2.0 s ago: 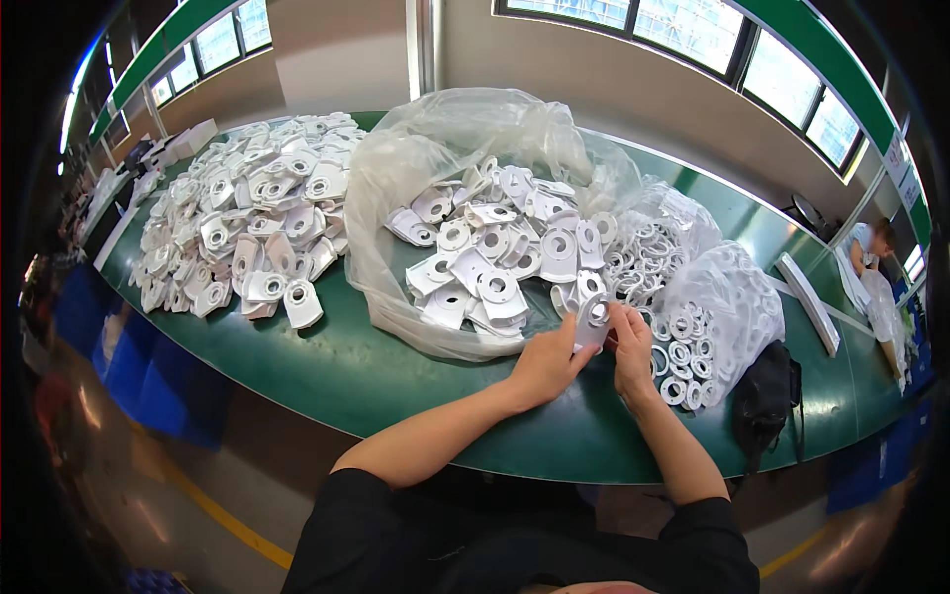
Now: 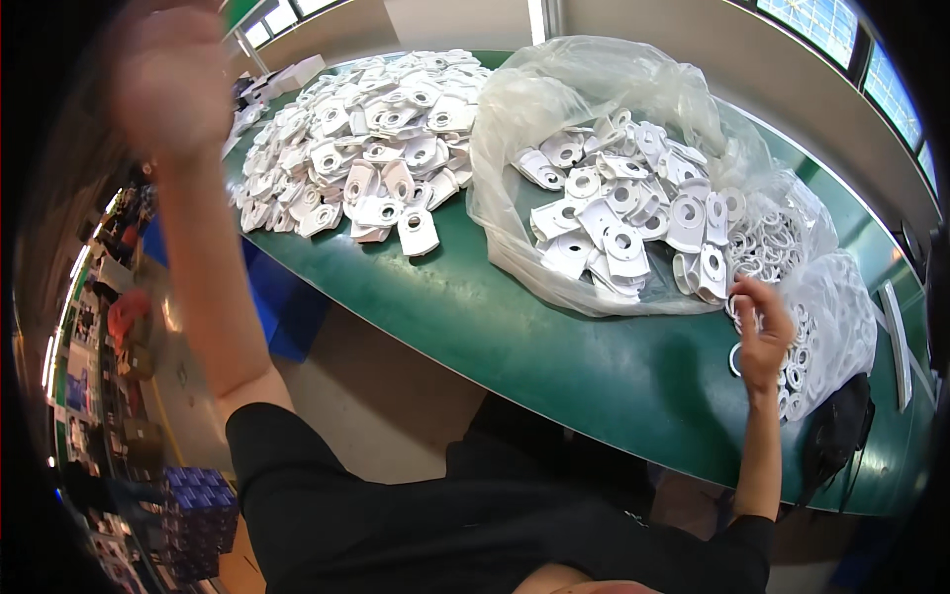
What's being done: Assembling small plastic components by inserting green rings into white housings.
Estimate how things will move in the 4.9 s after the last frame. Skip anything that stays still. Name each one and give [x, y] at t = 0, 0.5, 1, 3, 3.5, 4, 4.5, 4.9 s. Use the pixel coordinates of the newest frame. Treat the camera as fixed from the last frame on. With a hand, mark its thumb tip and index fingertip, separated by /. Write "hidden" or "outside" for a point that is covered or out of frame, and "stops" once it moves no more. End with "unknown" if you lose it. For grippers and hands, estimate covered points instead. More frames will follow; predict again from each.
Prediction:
white plastic housing: [712, 272] [712, 272] [712, 272] [712, 272] [710, 263] [700, 261] [674, 296] [683, 307]
white plastic ring: hidden hidden hidden hidden [786, 307] [787, 286] [746, 282] [689, 301]

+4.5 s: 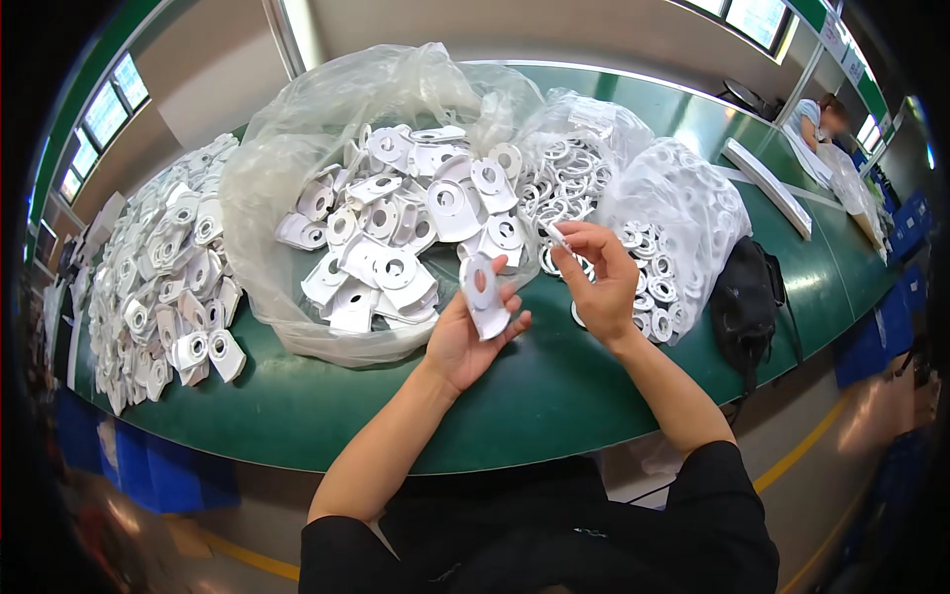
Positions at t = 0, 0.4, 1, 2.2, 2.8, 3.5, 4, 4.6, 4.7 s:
white plastic housing: [482, 294] [497, 302] [500, 298] [537, 327] [531, 319] [521, 305] [539, 315] [514, 290] [513, 291]
white plastic ring: [558, 238] [502, 290] [497, 281] [540, 311] [535, 303] [518, 290] [524, 311] [500, 273] [499, 275]
white split ring clip: [580, 310] [582, 310] [584, 310] [541, 306] [536, 297] [519, 285] [527, 306] [511, 272] [510, 273]
left hand: [473, 272]/[501, 258] [480, 277]/[507, 275] [478, 273]/[508, 271] [538, 327]/[547, 293] [534, 320]/[537, 288] [500, 291]/[509, 290] [503, 291]/[523, 301] [511, 307]/[495, 278] [513, 311]/[494, 280]
right hand: [554, 255]/[563, 241] [522, 313]/[514, 290] [584, 331]/[599, 315] [532, 302]/[530, 293] [533, 277]/[532, 271] [528, 274]/[521, 276] [524, 284]/[514, 286] [518, 259]/[513, 269] [513, 263]/[512, 271]

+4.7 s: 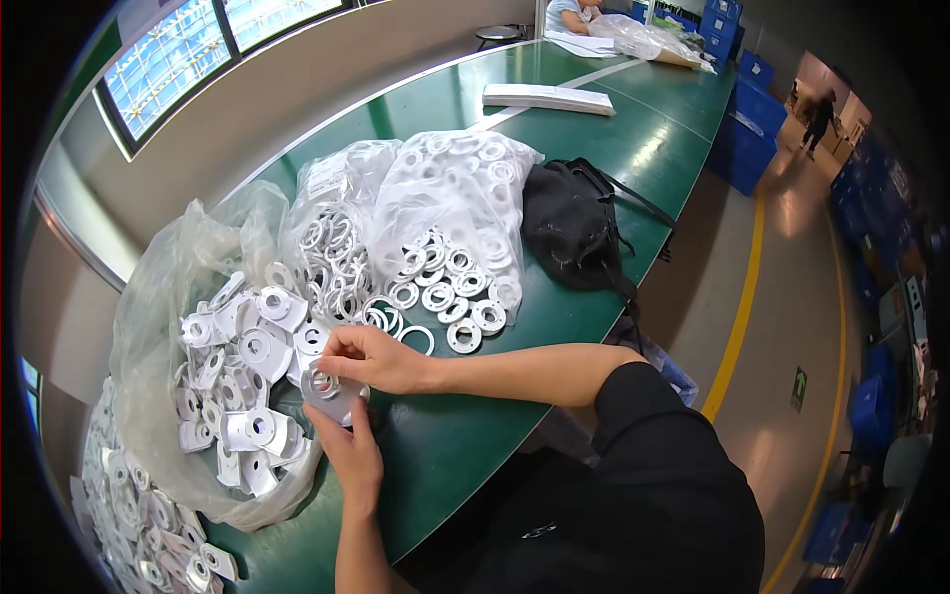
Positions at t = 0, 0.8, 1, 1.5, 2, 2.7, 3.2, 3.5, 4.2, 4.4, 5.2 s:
white plastic housing: [334, 392] [149, 443] hidden hidden hidden hidden hidden hidden hidden hidden hidden
white plastic housing: [269, 431] [269, 431] [269, 431] [269, 431] [263, 414] [354, 396] [343, 407] [343, 409] [352, 404] [352, 407] [365, 412]
white plastic ring: hidden hidden hidden [433, 274] [411, 275] [349, 377] [334, 393] [335, 394] [348, 391] [347, 393] [363, 398]
white split ring clip: [417, 342] [417, 342] [417, 342] [417, 342] [417, 342] [417, 346] [416, 349] [369, 376] [340, 386] [340, 389] [361, 394]
left hand: [356, 400]/[328, 385] [151, 447]/[146, 442] [98, 501]/[104, 500] [179, 464]/[171, 450] [279, 415]/[263, 424] [341, 413]/[345, 376] [324, 398]/[341, 383] [315, 402]/[341, 384] [350, 423]/[350, 375] [341, 413]/[349, 375] [356, 406]/[351, 398]
right hand: [321, 369]/[330, 371] [337, 369]/[350, 364] [346, 356]/[349, 350] [437, 292]/[431, 279] [412, 278]/[405, 266] [346, 368]/[337, 351] [413, 364]/[425, 342] [386, 372]/[384, 365] [364, 373]/[350, 370] [367, 375]/[352, 375] [349, 383]/[352, 387]

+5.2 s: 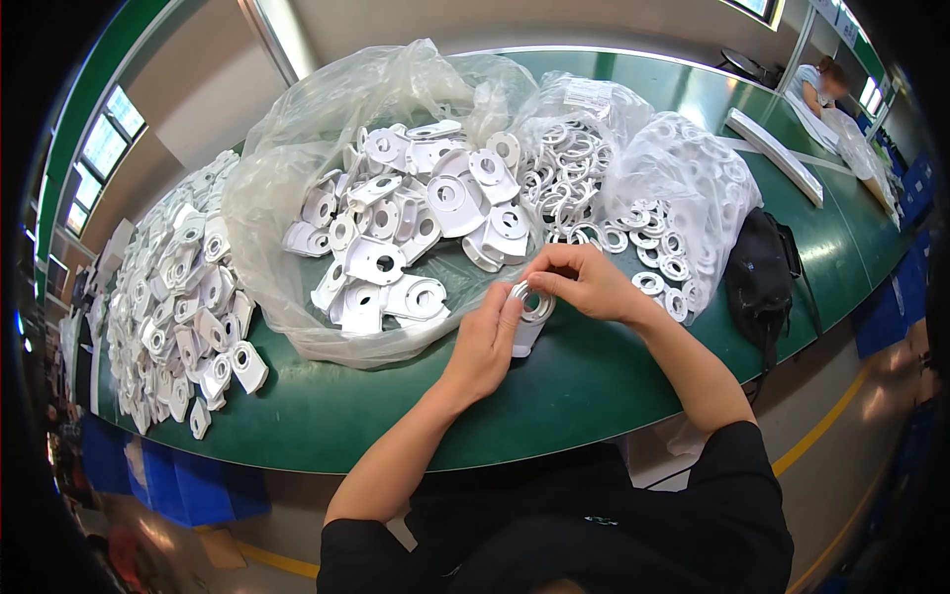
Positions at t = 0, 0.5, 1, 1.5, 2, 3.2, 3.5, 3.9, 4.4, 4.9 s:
white plastic housing: [528, 316] [523, 287] [533, 317] [524, 291] [531, 287] hidden hidden hidden hidden hidden
white plastic housing: [454, 205] [454, 205] [454, 205] [454, 205] [454, 205] [455, 202] [450, 197] [470, 292] [506, 312] [505, 305]
white plastic ring: [533, 303] [512, 271] [521, 313] [516, 277] [521, 272] hidden hidden hidden hidden hidden
white split ring clip: [533, 298] [512, 268] [521, 310] [516, 274] [521, 269] hidden hidden hidden hidden hidden
white plastic ring: hidden hidden hidden hidden hidden [633, 212] [632, 215] [582, 215] [505, 294] [504, 287]
left hand: [525, 306]/[519, 296] [499, 285]/[510, 283] [508, 293]/[508, 308] [530, 301]/[508, 274] [530, 309]/[508, 272] [461, 216]/[446, 182] [457, 197]/[438, 175] [431, 255]/[469, 272] [506, 292]/[522, 283] [499, 284]/[518, 279]
right hand: [532, 282]/[528, 287] [533, 257]/[523, 265] [523, 291]/[517, 291] [528, 261]/[526, 272] [542, 277]/[531, 264] [632, 238]/[641, 215] [631, 236]/[642, 222] [593, 207]/[584, 202] [546, 250]/[540, 237] [593, 205]/[591, 196]

